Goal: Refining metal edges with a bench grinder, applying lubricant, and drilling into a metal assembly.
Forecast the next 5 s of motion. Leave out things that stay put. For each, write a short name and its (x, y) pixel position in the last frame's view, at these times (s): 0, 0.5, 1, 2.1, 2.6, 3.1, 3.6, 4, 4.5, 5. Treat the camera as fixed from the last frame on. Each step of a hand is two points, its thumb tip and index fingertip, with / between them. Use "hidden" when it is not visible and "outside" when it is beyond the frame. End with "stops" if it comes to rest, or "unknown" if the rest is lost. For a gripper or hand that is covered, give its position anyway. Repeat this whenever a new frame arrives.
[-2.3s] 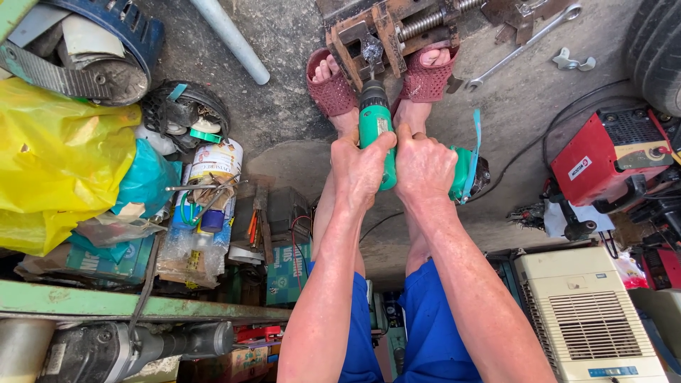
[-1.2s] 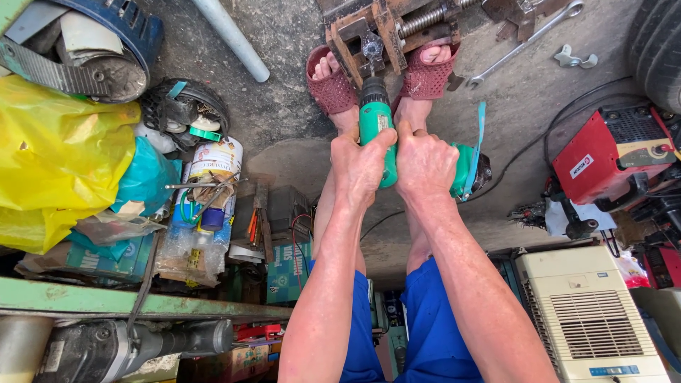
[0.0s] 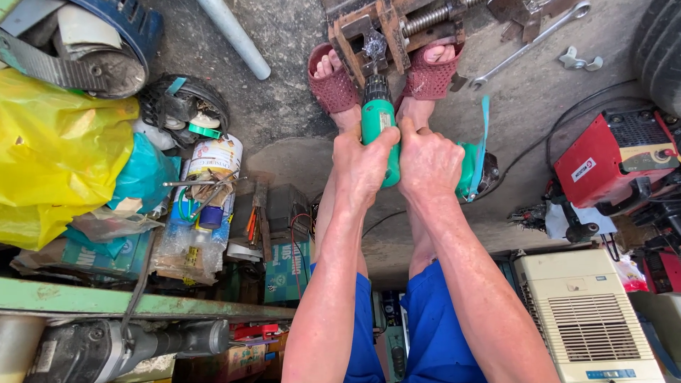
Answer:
green cordless drill: (382, 135) (382, 140) (376, 141) (386, 164) (387, 147) (385, 145) (383, 144) (378, 145) (394, 160) (391, 147)
left hand: (392, 135)/(383, 135) (391, 136)/(382, 135) (391, 97)/(372, 104) (393, 96)/(398, 110) (396, 81)/(400, 96) (393, 84)/(397, 92) (394, 85)/(398, 91) (377, 83)/(392, 94) (400, 106)/(408, 107) (400, 98)/(405, 97)
right hand: (414, 139)/(408, 137) (415, 135)/(407, 131) (412, 129)/(403, 126) (421, 154)/(415, 159) (418, 139)/(413, 142) (416, 141)/(410, 143) (416, 138)/(410, 141) (414, 141)/(406, 132) (424, 148)/(417, 151) (421, 140)/(415, 143)

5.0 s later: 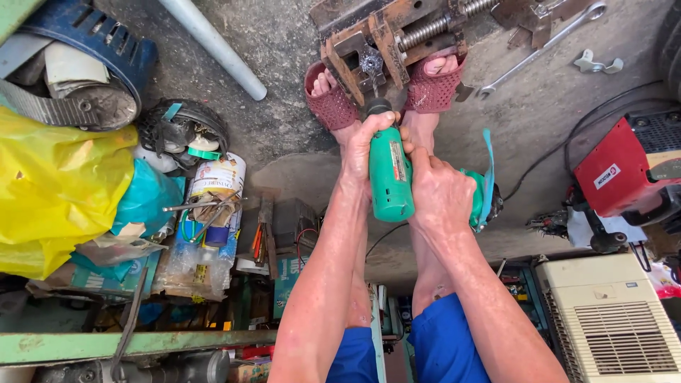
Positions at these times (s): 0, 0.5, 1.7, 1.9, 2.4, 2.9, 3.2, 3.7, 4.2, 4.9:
green cordless drill: (390, 167) (386, 165) (382, 183) (394, 189) (386, 170) (385, 165) (383, 164) (383, 163) (379, 163) (381, 171)
left hand: (399, 115)/(405, 113) (394, 113)/(402, 109) (365, 108)/(394, 113) (383, 113)/(400, 127) (373, 101)/(398, 115) (370, 99)/(396, 112) (372, 95)/(398, 110) (371, 95)/(395, 109) (369, 95)/(395, 108) (374, 93)/(390, 103)
right hand: (421, 160)/(416, 163) (416, 161)/(414, 161) (427, 175)/(413, 157) (432, 181)/(423, 169) (422, 161)/(416, 169) (418, 160)/(413, 165) (415, 163)/(413, 163) (412, 165)/(411, 163) (413, 160)/(409, 160) (423, 164)/(412, 153)

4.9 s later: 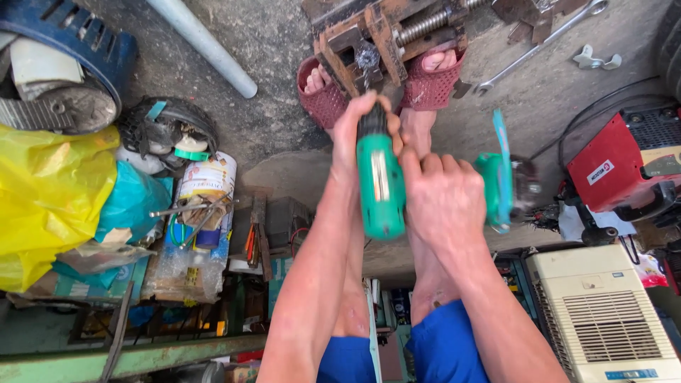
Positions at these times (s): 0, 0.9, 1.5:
green cordless drill: (381, 177) (407, 255) (395, 185)
left hand: (374, 96)/(390, 106) (403, 179)/(395, 184) (414, 172)/(401, 182)
right hand: (425, 171)/(414, 159) (427, 221)/(426, 231) (421, 180)/(426, 185)

